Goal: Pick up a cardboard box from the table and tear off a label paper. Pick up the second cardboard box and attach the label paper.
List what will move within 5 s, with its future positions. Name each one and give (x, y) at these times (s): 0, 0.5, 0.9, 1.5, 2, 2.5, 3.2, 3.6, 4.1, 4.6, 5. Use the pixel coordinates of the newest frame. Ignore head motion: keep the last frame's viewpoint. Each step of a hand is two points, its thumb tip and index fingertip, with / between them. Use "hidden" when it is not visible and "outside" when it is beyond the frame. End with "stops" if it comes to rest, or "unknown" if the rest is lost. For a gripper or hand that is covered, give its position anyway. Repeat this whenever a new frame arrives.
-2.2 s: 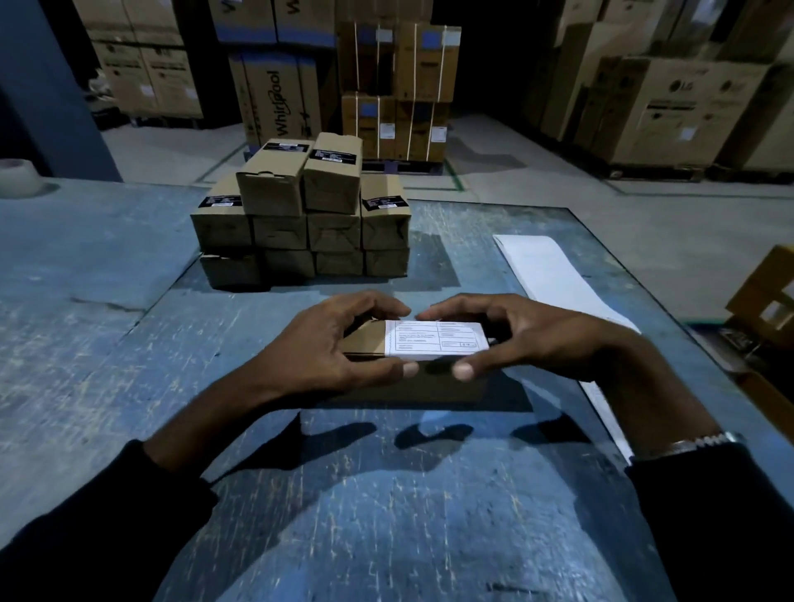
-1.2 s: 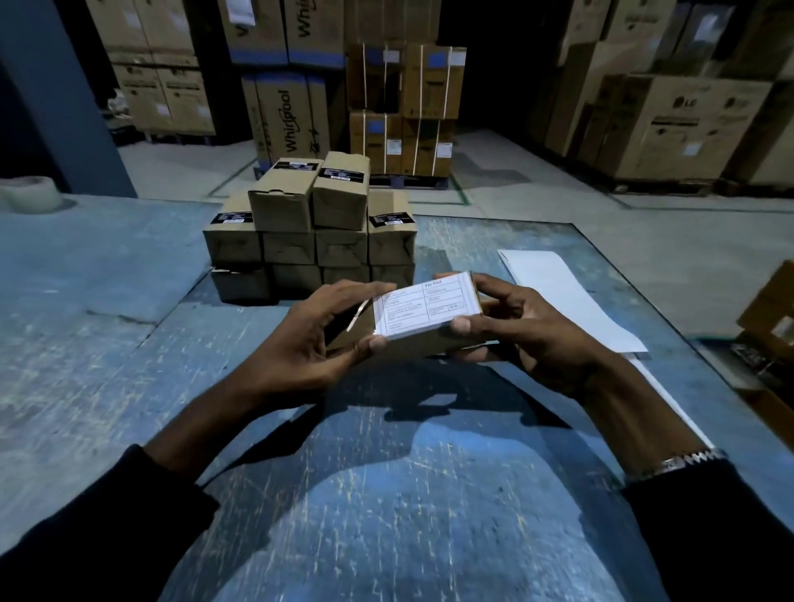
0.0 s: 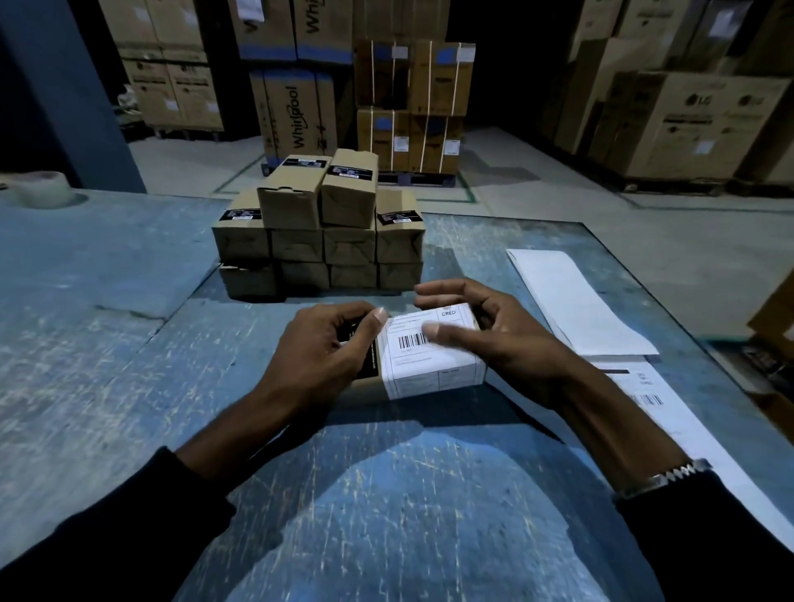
small cardboard box with white shipping label: (399, 357) (399, 363) (373, 376) (86, 412) (53, 406) stops
small cardboard box with black sticker: (350, 187) (350, 187) (350, 187) (350, 187) (350, 187) (356, 182) (408, 192) (404, 397) (403, 427) (392, 433) (392, 433)
left hand: (383, 311)/(392, 327) (398, 317)/(390, 337) (429, 388)/(406, 317) (180, 373)/(132, 326) (255, 305)/(218, 266) (378, 180)/(308, 142) (427, 225)/(377, 170) (381, 434)/(387, 357) (381, 460)/(378, 380) (637, 577)/(623, 554) (673, 564)/(653, 529)
right hand: (428, 336)/(420, 297) (446, 398)/(417, 316) (420, 369)/(411, 318) (369, 387)/(361, 382) (368, 389)/(361, 381) (388, 375)/(377, 366) (475, 268)/(469, 276) (469, 394)/(431, 340) (455, 440)/(422, 385) (639, 436)/(630, 420) (688, 518)/(660, 469)

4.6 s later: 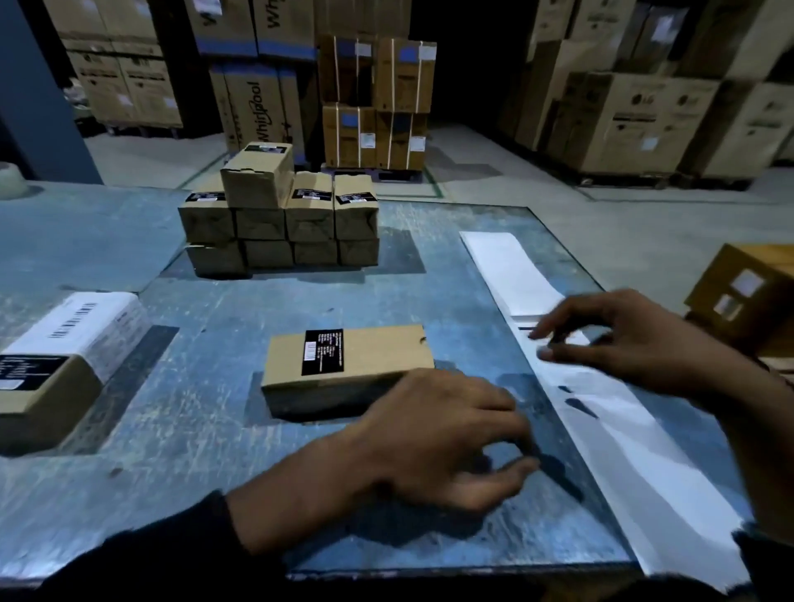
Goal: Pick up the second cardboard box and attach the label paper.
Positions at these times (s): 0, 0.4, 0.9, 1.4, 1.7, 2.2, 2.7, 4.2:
white barcode shipping label: (573, 379) (573, 379) (573, 372) (566, 367) (566, 360) (564, 366) (584, 358) (618, 244)
long white label backing strip: (564, 372) (564, 372) (582, 408) (588, 424) (595, 406) (615, 424) (602, 411) (602, 352)
left hand: (529, 446)/(523, 436) (566, 448)/(558, 431) (567, 412)/(554, 411) (573, 412)/(575, 391) (577, 424)/(573, 395) (605, 455)/(592, 411) (611, 467)/(570, 469) (585, 407)/(528, 291)
right hand: (541, 355)/(536, 344) (583, 419)/(566, 387) (585, 407)/(574, 393) (579, 401)/(571, 379) (592, 368)/(585, 359) (585, 363)/(578, 359) (587, 321)/(589, 319) (662, 215)/(657, 218)

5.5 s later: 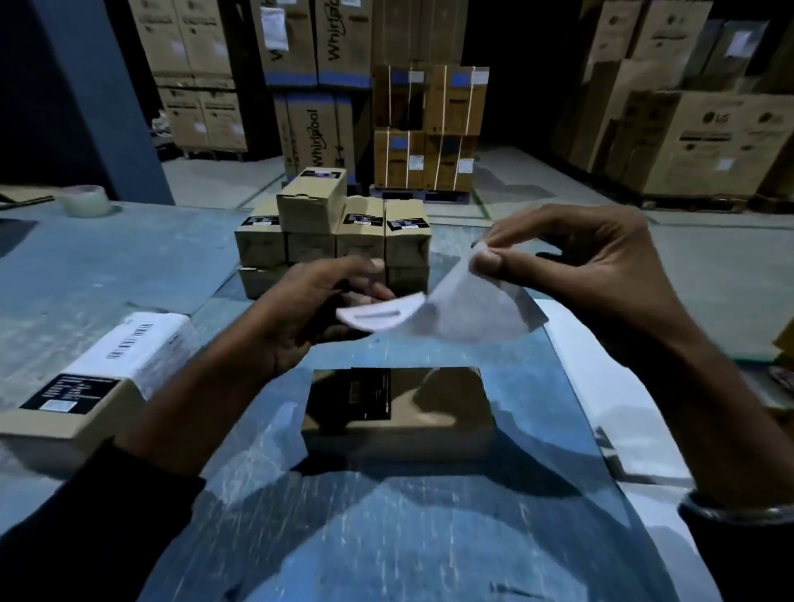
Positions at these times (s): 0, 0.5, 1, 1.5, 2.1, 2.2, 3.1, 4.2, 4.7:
white barcode shipping label: (457, 310) (402, 340) (446, 402) (465, 320) (452, 329) (447, 359) (459, 411) (453, 421) (453, 423)
left hand: (380, 266)/(387, 297) (376, 315)/(394, 271) (379, 307)/(406, 259) (395, 335)/(421, 269) (398, 396)/(374, 344) (403, 427)/(361, 386) (421, 463)/(378, 481) (402, 471)/(374, 485) (401, 470)/(374, 486)
right hand: (488, 269)/(489, 254) (438, 369)/(432, 248) (452, 295)/(436, 239) (497, 239)/(498, 249) (488, 256)/(486, 265) (472, 278)/(472, 289) (475, 351)/(462, 349) (467, 360)/(466, 360) (468, 362)/(469, 364)

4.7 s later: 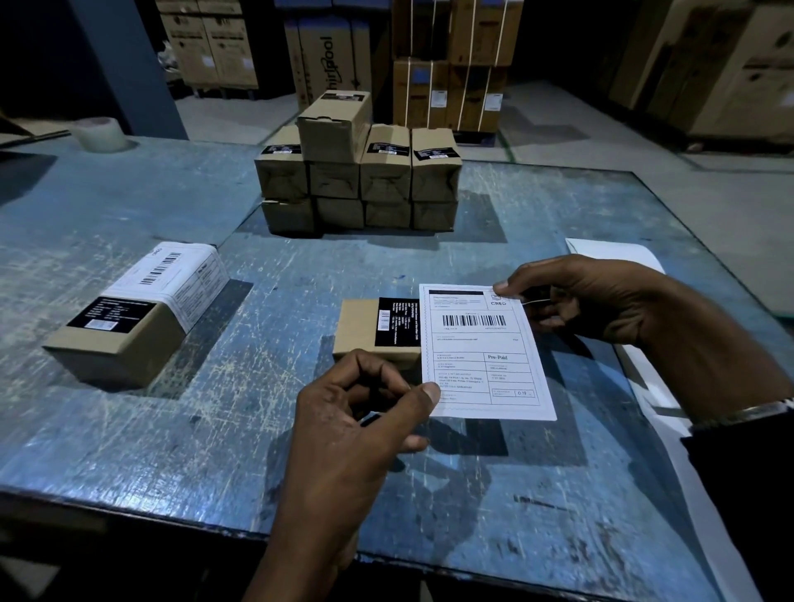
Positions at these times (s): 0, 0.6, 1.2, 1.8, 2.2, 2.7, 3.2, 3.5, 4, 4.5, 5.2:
small cardboard box with black sticker: (407, 333) (407, 333) (407, 333) (428, 340) (434, 324) (392, 291) (411, 292) (403, 289) (392, 289) (403, 282) (409, 287)
white barcode shipping label: (484, 351) (482, 358) (483, 358) (490, 364) (501, 352) (457, 260) (457, 301) (435, 278) (471, 270) (435, 281) (450, 297)
left hand: (432, 390)/(406, 404) (442, 399)/(408, 413) (433, 400)/(409, 431) (413, 398)/(405, 312) (422, 373)/(422, 301) (405, 340)/(397, 276) (411, 343)/(396, 276) (414, 340)/(394, 279) (403, 338)/(395, 279) (416, 339)/(397, 277) (416, 340)/(397, 278)
right hand: (499, 294)/(500, 297) (508, 296)/(513, 305) (456, 315)/(455, 266) (469, 347)/(446, 273) (456, 322)/(458, 251) (397, 302)/(393, 258) (455, 263)/(479, 213) (416, 297)/(428, 250) (382, 318)/(393, 257) (426, 280)/(435, 237) (446, 268)/(479, 233)

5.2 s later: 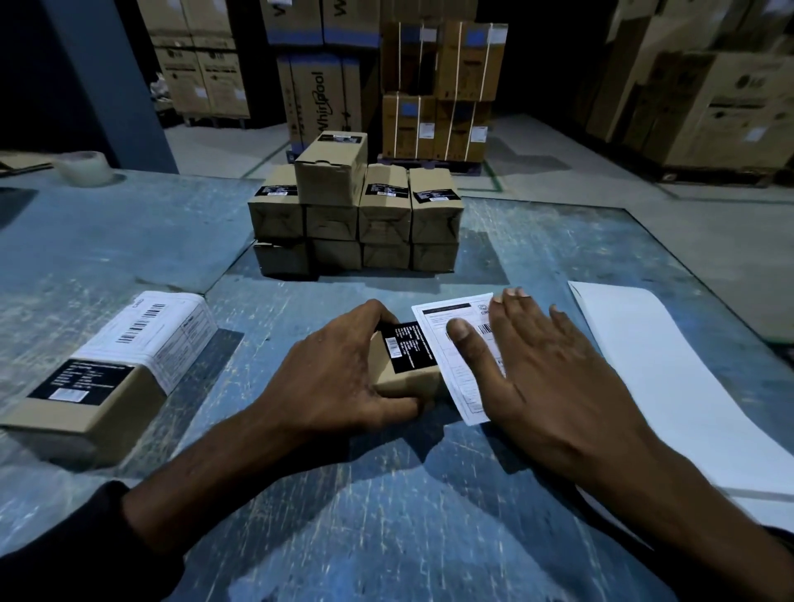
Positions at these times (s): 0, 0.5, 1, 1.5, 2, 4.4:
small cardboard box with black sticker: (422, 355) (416, 355) (411, 354) (420, 357) (437, 350) (418, 276)
white barcode shipping label: (462, 357) (464, 324) (483, 334) (455, 343) (491, 358) (476, 318)
left hand: (425, 405)/(402, 333) (427, 399)/(403, 336) (425, 403)/(403, 336) (423, 405)/(404, 336) (424, 399)/(405, 317) (407, 258)/(336, 242)
right hand: (462, 333)/(487, 284) (425, 369)/(425, 307) (412, 375)/(411, 311) (431, 350)/(439, 293) (495, 278)/(497, 279) (521, 253)/(519, 213)

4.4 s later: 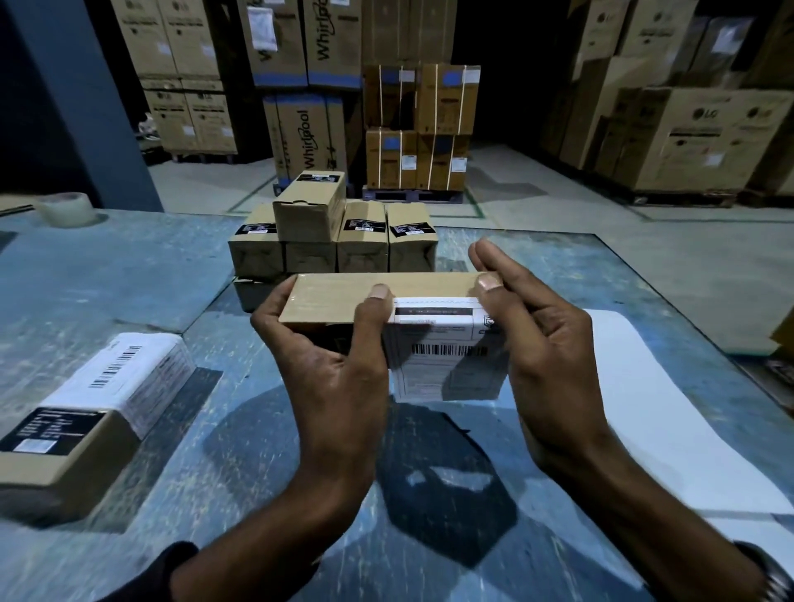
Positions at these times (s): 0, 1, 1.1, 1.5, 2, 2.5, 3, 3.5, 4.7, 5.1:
small cardboard box with black sticker: (387, 313) (391, 311) (390, 308) (423, 300) (417, 387) (421, 349) (470, 375) (458, 384) (455, 383) (452, 386)
white barcode shipping label: (447, 350) (446, 346) (442, 340) (470, 301) (470, 328) (421, 255) (433, 347) (422, 375) (424, 379) (421, 381)
left hand: (378, 294)/(310, 281) (371, 282)/(306, 268) (363, 275)/(306, 262) (386, 263)/(340, 254) (400, 279)/(429, 297) (364, 284)/(380, 269) (437, 373)/(430, 331) (424, 390)/(427, 354) (423, 334)/(420, 352) (399, 358)/(424, 361)
right hand: (486, 287)/(483, 248) (484, 284)/(475, 231) (441, 315)/(464, 231) (475, 309)/(506, 231) (490, 315)/(459, 281) (415, 350)/(416, 311) (477, 403)/(465, 349) (456, 390)/(463, 358) (461, 315)/(467, 347) (425, 374)/(438, 360)

